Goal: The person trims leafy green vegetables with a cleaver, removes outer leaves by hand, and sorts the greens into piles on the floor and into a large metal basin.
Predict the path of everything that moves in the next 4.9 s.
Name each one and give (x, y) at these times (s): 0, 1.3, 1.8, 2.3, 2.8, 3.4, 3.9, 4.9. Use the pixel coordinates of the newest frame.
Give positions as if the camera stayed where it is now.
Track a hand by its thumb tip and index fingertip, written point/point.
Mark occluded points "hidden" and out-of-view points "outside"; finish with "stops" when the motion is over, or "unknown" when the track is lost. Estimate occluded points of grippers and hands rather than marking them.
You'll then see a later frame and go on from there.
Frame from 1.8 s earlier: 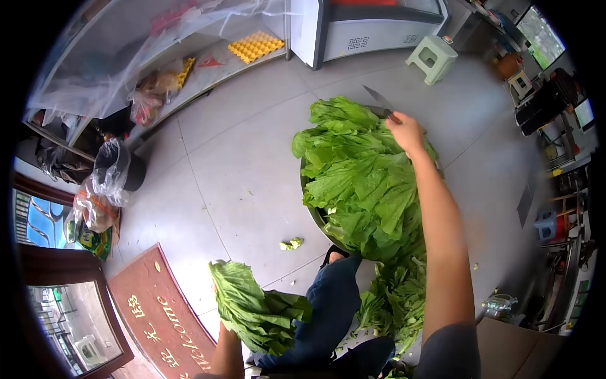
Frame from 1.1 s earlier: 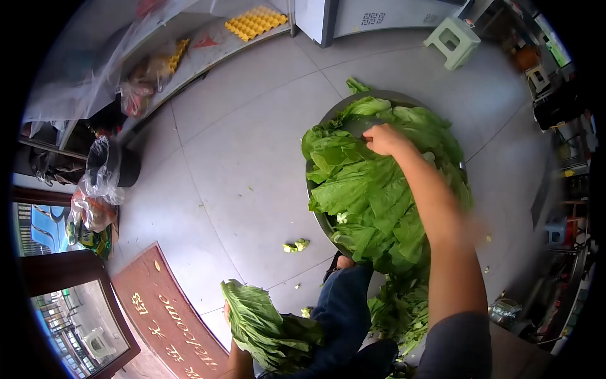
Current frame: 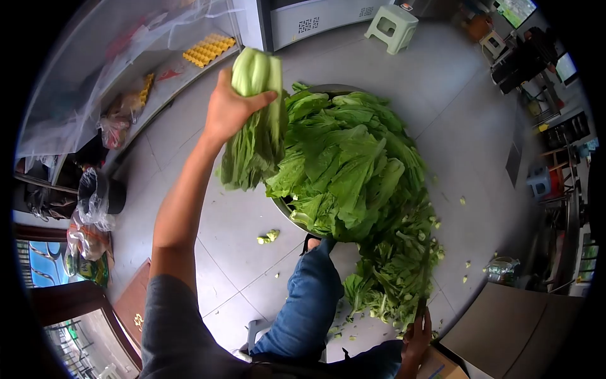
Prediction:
steel cleaver with wooden handle: (422, 292) (423, 283) (454, 360) outside outside outside outside outside
leafy green head with pale stalks: (254, 118) (316, 113) (419, 144) hidden hidden hidden hidden hidden
left hand: (272, 92)/(242, 76) (355, 115)/(337, 106) (419, 194)/(409, 181) (398, 360)/(396, 352) (365, 362)/(360, 357) (351, 355)/(344, 350) (352, 358)/(346, 353) outside/(420, 372)
right hand: (419, 318)/(425, 309) (420, 323)/(421, 319) outside outside outside outside outside outside

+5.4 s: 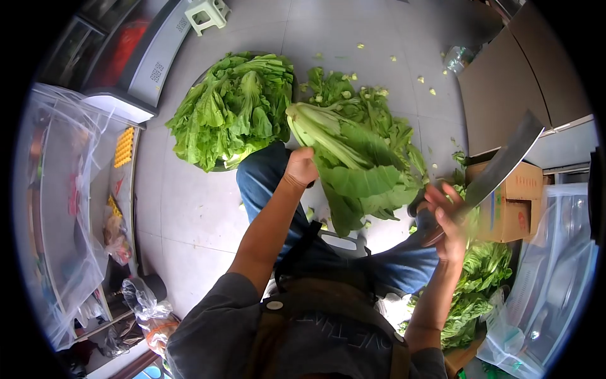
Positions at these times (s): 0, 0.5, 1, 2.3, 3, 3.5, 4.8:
steel cleaver with wooden handle: (497, 168) (452, 137) (478, 159) (444, 109) (445, 134) (442, 146) (362, 177)
large head of leafy greens: (348, 159) (373, 162) (360, 160) (346, 198) (368, 198) (371, 213) (340, 223)
left hand: (308, 148)/(331, 135) (347, 141)/(353, 129) (330, 128)/(336, 122) (309, 145)/(345, 133) (342, 144)/(366, 147) (357, 179)/(387, 177) (368, 206)/(368, 182)
right hand: (437, 210)/(444, 184) (408, 192)/(415, 184) (423, 198)/(431, 187) (403, 174)/(404, 152) (396, 200)/(402, 183) (389, 202)/(396, 192) (393, 215)/(400, 211)

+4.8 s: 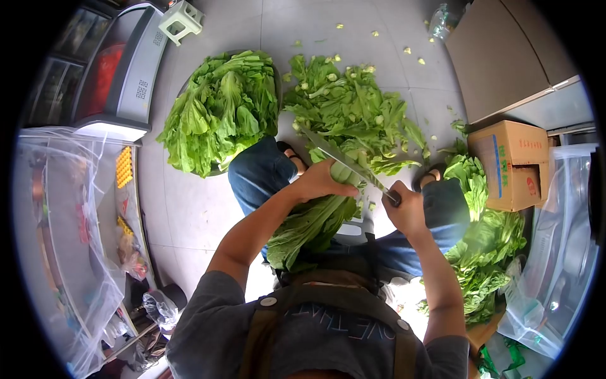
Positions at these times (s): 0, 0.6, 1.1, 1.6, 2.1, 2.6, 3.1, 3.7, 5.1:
steel cleaver with wooden handle: (347, 162) (400, 150) (410, 162) (394, 155) (381, 143) (382, 152) (370, 150) (365, 143) (485, 284)
large head of leafy greens: (317, 218) (303, 189) (244, 170) (179, 117) (145, 61) (190, 64) (207, 69) (228, 59) (220, 70)
left hand: (354, 193)/(354, 167) (259, 129)/(308, 121) (200, 133)/(230, 114) (138, 99)/(148, 99) (137, 32)/(117, 42) (223, 61)/(215, 47) (227, 64)/(223, 61) (233, 67)/(222, 63) (359, 159)/(356, 158)
right hand: (386, 198)/(393, 194) (397, 193)/(402, 202) (399, 199)/(404, 205) (390, 190)/(394, 192) (380, 174)/(386, 177) (382, 181)/(385, 184) (372, 173)/(376, 178) (363, 170)/(370, 173) (455, 278)/(448, 283)

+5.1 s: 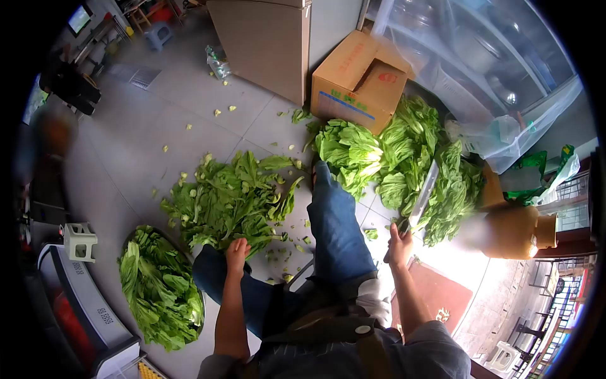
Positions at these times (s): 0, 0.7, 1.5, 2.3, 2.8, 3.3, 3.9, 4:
steel cleaver with wooden handle: (423, 194) (404, 151) (399, 133) (299, 205) (289, 215) (256, 217) (231, 255) (232, 254)
small head of leafy greens: (360, 147) (360, 139) (356, 109) (256, 193) (241, 213) (247, 266) (232, 293) (233, 293)
left hand: (243, 240)/(244, 240) (274, 273)/(276, 278) (281, 263)/(282, 267) (284, 232)/(275, 230) (231, 249)/(210, 237) (242, 246)/(241, 242) (247, 255)/(241, 251) (245, 254)/(237, 251)
right hand: (393, 224)/(395, 233) (380, 153)/(381, 157) (380, 135)/(379, 138) (292, 225)/(278, 235) (290, 225)/(280, 236) (287, 275)/(289, 271) (275, 265)/(276, 258) (274, 261)/(276, 255)

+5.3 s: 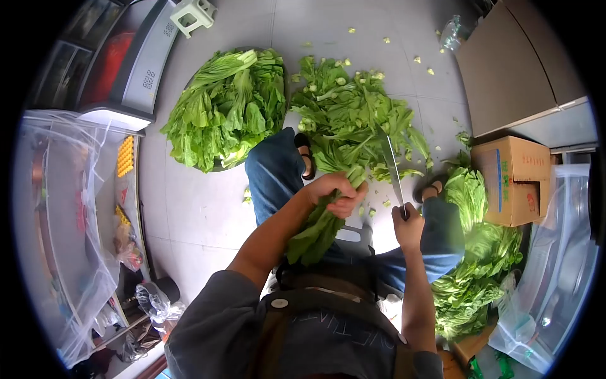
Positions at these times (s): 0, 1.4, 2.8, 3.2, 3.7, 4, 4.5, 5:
steel cleaver with wooden handle: (395, 172) (433, 179) (478, 244) (493, 256) (527, 247) (505, 243) (474, 249) (490, 246)
small head of leafy greens: (325, 220) (242, 94) hidden hidden hidden hidden hidden hidden
slender leafy green stalk: hidden hidden (460, 203) (465, 207) (478, 230) (433, 205) (395, 203) (395, 209)
long-stemmed head of leafy greens: hidden hidden (468, 200) (468, 200) (468, 200) (468, 200) (453, 208) (468, 204)
left hand: (354, 196)/(350, 197) (266, 108)/(249, 101) (355, 206)/(349, 205) (359, 203)/(354, 204) (481, 223)/(483, 206) (455, 202)/(453, 199) (403, 177)/(400, 179) (407, 187)/(404, 189)
right hand: (397, 208)/(401, 214) (418, 216)/(420, 223) (471, 222)/(467, 224) (479, 234)/(480, 233) (495, 235)/(498, 234) (483, 230)/(479, 228) (468, 232)/(466, 233) (478, 231)/(476, 232)

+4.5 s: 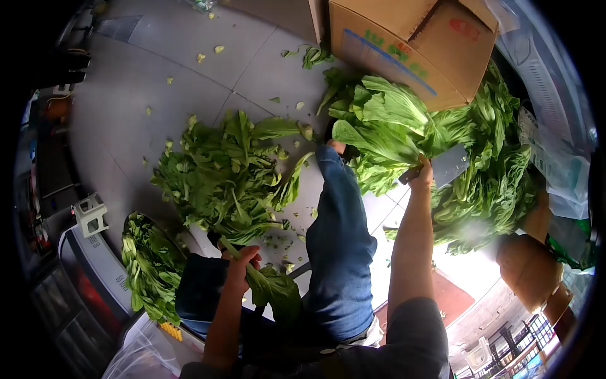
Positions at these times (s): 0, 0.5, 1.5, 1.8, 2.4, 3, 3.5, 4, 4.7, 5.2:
steel cleaver with wooden handle: (447, 167) (456, 172) (139, 371) (152, 374) (142, 341) (113, 333) (138, 342) (193, 325) (210, 345) (190, 349)
slender leafy green stalk: (268, 282) (267, 297) (211, 355) (196, 349) (187, 345) (172, 346) (192, 375) (211, 367) (230, 363) (229, 365)
long-stemmed head of leafy greens: (381, 140) (382, 138) (260, 306) (249, 311) (221, 289) (189, 286) (232, 332) (261, 329) (270, 336) (271, 339)
left hand: (253, 249)/(256, 248) (257, 268)/(261, 264) (214, 360)/(197, 341) (186, 350)/(184, 333) (201, 341)/(164, 328) (182, 347)/(153, 340) (174, 373)/(168, 347) (209, 369)/(202, 352) (217, 358)/(223, 343) (219, 359)/(222, 347)
right hand: (420, 155)/(420, 158) (419, 174)/(419, 173) outside/(194, 367) outside/(211, 375) (192, 359)/(198, 355) (172, 350)/(162, 339) (186, 363)/(187, 360) (219, 343)/(217, 338) (229, 347)/(238, 342) (233, 374)/(223, 371)

